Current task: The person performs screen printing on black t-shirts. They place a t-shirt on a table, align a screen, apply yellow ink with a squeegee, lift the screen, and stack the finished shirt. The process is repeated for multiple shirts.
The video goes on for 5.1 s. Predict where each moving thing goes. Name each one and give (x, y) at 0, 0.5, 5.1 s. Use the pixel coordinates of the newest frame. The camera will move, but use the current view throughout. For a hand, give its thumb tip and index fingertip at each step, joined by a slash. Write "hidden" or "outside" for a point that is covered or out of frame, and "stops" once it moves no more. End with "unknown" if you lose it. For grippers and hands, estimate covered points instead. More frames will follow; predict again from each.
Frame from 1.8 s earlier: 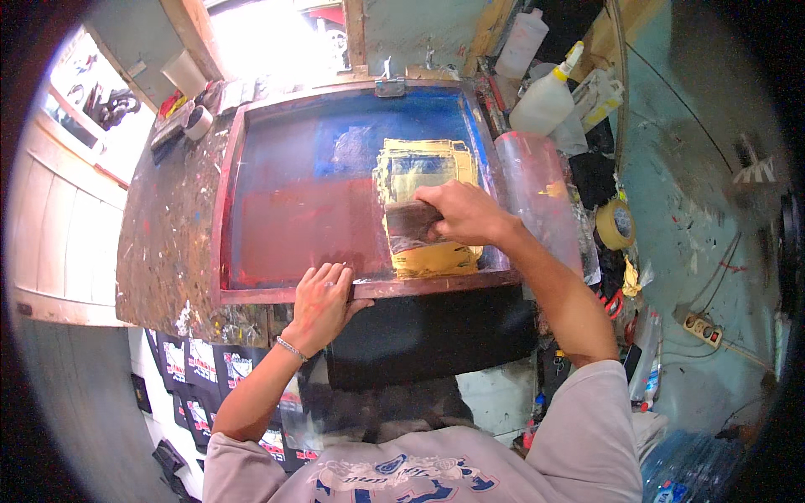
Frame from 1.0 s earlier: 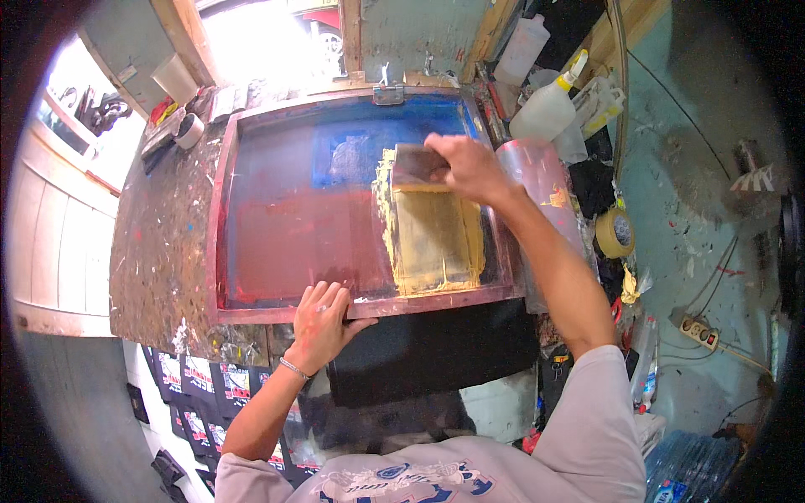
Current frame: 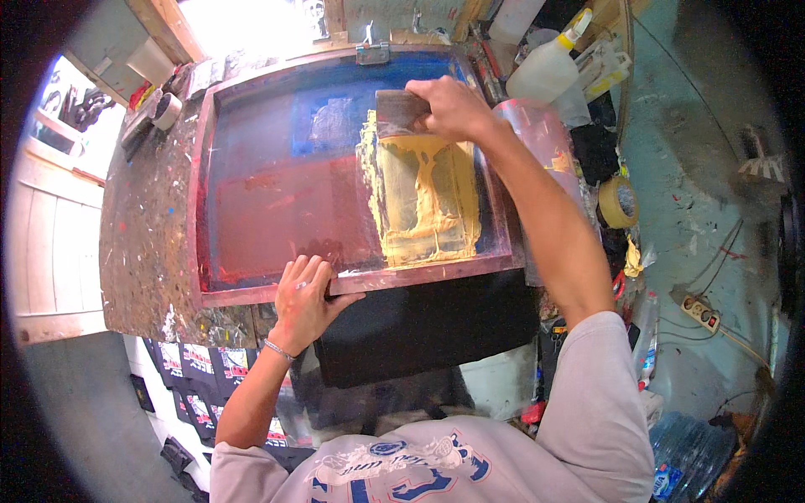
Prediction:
wooden squeegee: (402, 111) (416, 230) hidden
red-framed printing screen: (346, 174) (342, 179) (548, 32)
black printed t-shirt: (428, 329) (428, 329) (339, 486)
left hand: (356, 294)/(325, 281) (358, 298)/(326, 283) outside
right hand: (427, 118)/(413, 102) (445, 227)/(431, 209) (661, 77)/(645, 63)

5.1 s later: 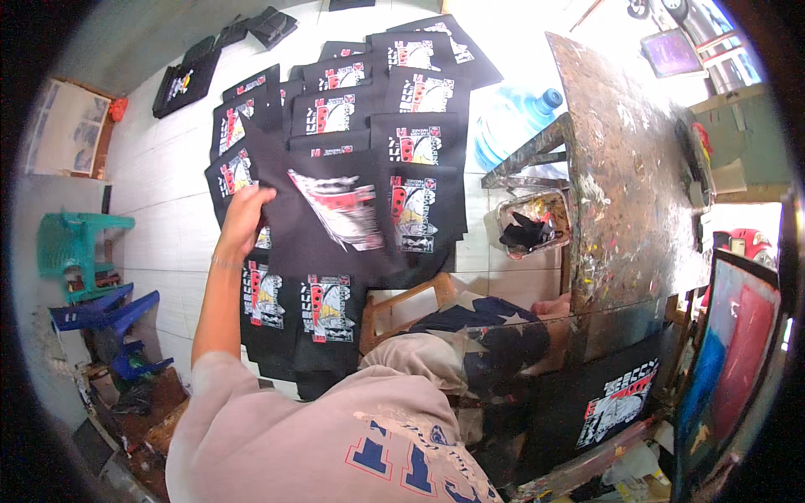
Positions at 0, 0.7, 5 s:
black printed t-shirt: (324, 207) (296, 68) hidden
black printed t-shirt: (604, 409) (604, 409) (583, 273)
left hand: (273, 187)/(280, 187) (277, 62)/(272, 61) (535, 217)/(593, 198)
right hand: (710, 442)/(712, 434) (566, 293)/(553, 292) unknown

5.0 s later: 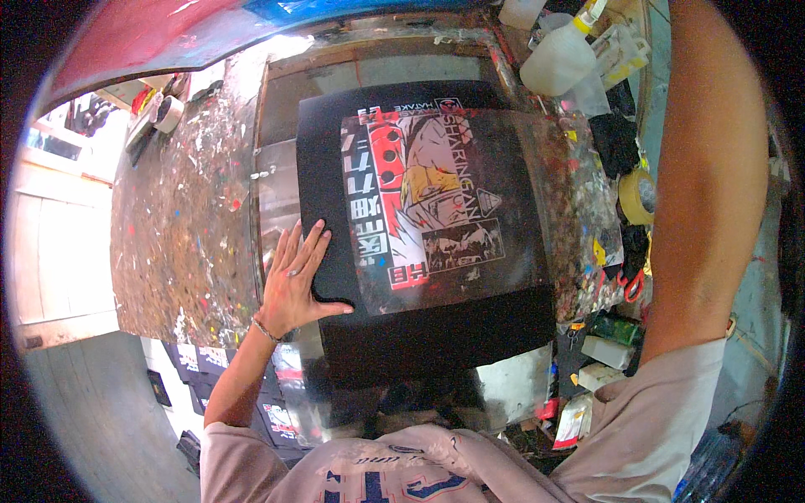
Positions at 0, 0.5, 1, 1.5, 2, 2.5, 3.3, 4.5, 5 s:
wooden squeegee: hidden hidden hidden (430, 237) (430, 243) (413, 123) (423, 232) hidden hidden
red-framed printing screen: hidden hidden outside (345, 172) (348, 175) (344, 171) (344, 175) hidden hidden
black printed t-shirt: (421, 233) (421, 232) (436, 333) stops
clear plastic film sheet: (459, 207) (459, 207) (580, 209) (592, 201) stops
left hand: (350, 313)/(325, 231) (352, 311)/(324, 232) (521, 214)/(477, 148) (351, 296)/(330, 274) (361, 301)/(333, 282) (361, 296)/(333, 280) (361, 297)/(328, 281) (598, 284)/(563, 217) (422, 117)/(421, 99)

